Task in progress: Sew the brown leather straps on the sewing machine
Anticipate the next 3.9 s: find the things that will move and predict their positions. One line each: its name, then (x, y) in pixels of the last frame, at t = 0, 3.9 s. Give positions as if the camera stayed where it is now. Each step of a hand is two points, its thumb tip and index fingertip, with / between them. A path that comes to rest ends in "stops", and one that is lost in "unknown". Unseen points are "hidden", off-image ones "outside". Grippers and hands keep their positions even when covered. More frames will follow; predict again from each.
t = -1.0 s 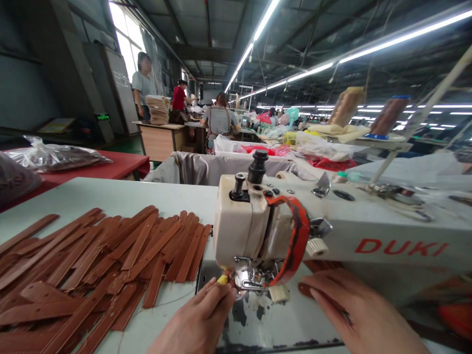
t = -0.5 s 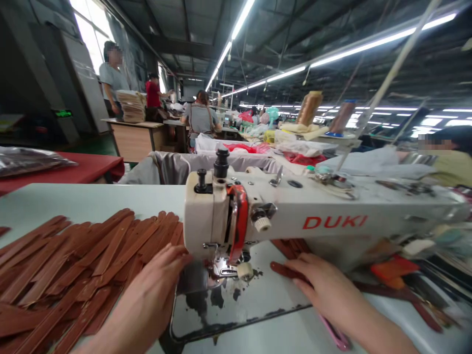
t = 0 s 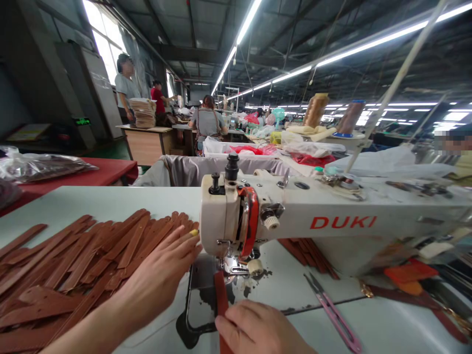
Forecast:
brown leather strap: (223, 313) (218, 275)
left hand: (194, 264)/(208, 257) (204, 304)/(229, 286)
right hand: (229, 327)/(225, 332) (225, 307)/(219, 310)

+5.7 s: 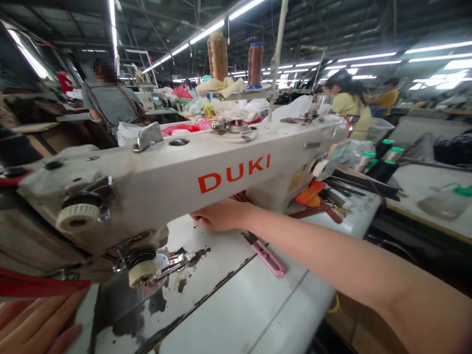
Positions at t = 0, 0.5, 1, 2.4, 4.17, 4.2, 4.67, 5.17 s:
brown leather strap: (203, 219) (227, 217) (201, 277) (146, 335) outside outside (131, 328) (135, 327)
right hand: (203, 219)/(198, 224) (207, 208)/(213, 210) (210, 261)/(190, 262) (142, 331)/(139, 328) outside outside outside (129, 348)/(148, 345)

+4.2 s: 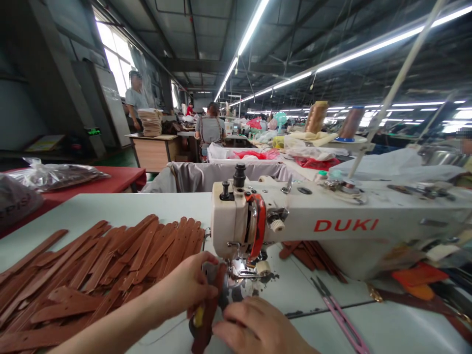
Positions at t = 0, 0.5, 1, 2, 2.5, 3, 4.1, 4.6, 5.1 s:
brown leather strap: (209, 310) (230, 300) (231, 301) (229, 274) hidden hidden hidden hidden hidden
brown leather strap: hidden hidden hidden hidden hidden hidden (234, 318) (233, 310) (229, 285)
left hand: (215, 285)/(218, 268) (214, 307)/(234, 292) (216, 307)/(237, 286) (223, 298)/(238, 285) (217, 250)/(231, 254) (193, 288)/(203, 266) (212, 314)/(235, 289) (214, 305)/(238, 284) (221, 296)/(237, 282)
right hand: (233, 328)/(218, 327) (238, 322)/(236, 328) (240, 312)/(239, 321) (244, 311)/(234, 316) unknown

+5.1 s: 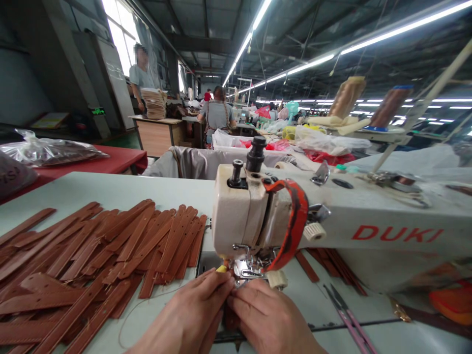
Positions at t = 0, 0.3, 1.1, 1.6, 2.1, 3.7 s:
brown leather strap: (229, 290) (231, 279) (228, 297) (226, 308) (231, 304) hidden
brown leather strap: hidden hidden (300, 250) (300, 250) (300, 250) (237, 353)
left hand: (219, 304)/(240, 288) (221, 307)/(244, 298) unknown
right hand: (236, 310)/(225, 310) (244, 311)/(235, 312) (251, 313)/(236, 314) outside/(224, 349) (242, 332)/(237, 335) outside

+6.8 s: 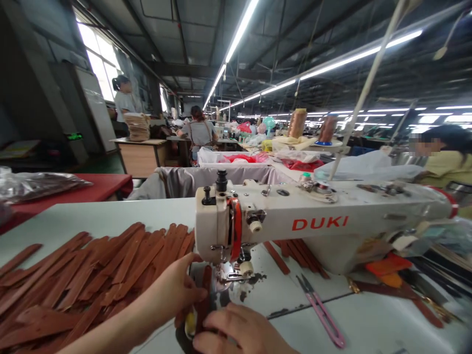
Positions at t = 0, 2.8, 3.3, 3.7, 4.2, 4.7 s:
brown leather strap: (276, 257) (272, 251) (267, 246) (249, 271) (217, 317) (216, 306)
right hand: (211, 342)/(201, 340) (266, 243)/(266, 237) (267, 243)/(266, 239) unknown

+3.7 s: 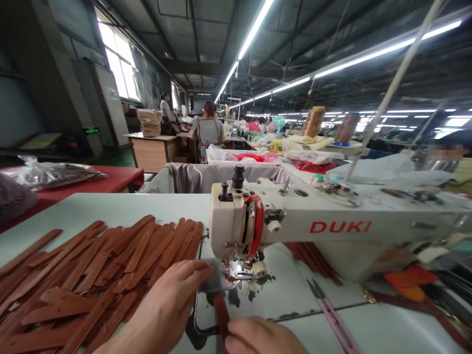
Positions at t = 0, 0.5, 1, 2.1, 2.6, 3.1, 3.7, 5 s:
brown leather strap: (264, 268) (229, 312) (227, 298) (224, 265) (224, 267) (211, 269) (227, 297) (223, 283)
left hand: (191, 288)/(216, 276) (208, 314)/(235, 290) (209, 305)/(236, 289) (214, 259)/(220, 266) (226, 246)/(222, 240) (199, 267)/(204, 266) (209, 307)/(221, 301) (219, 312)/(233, 302)

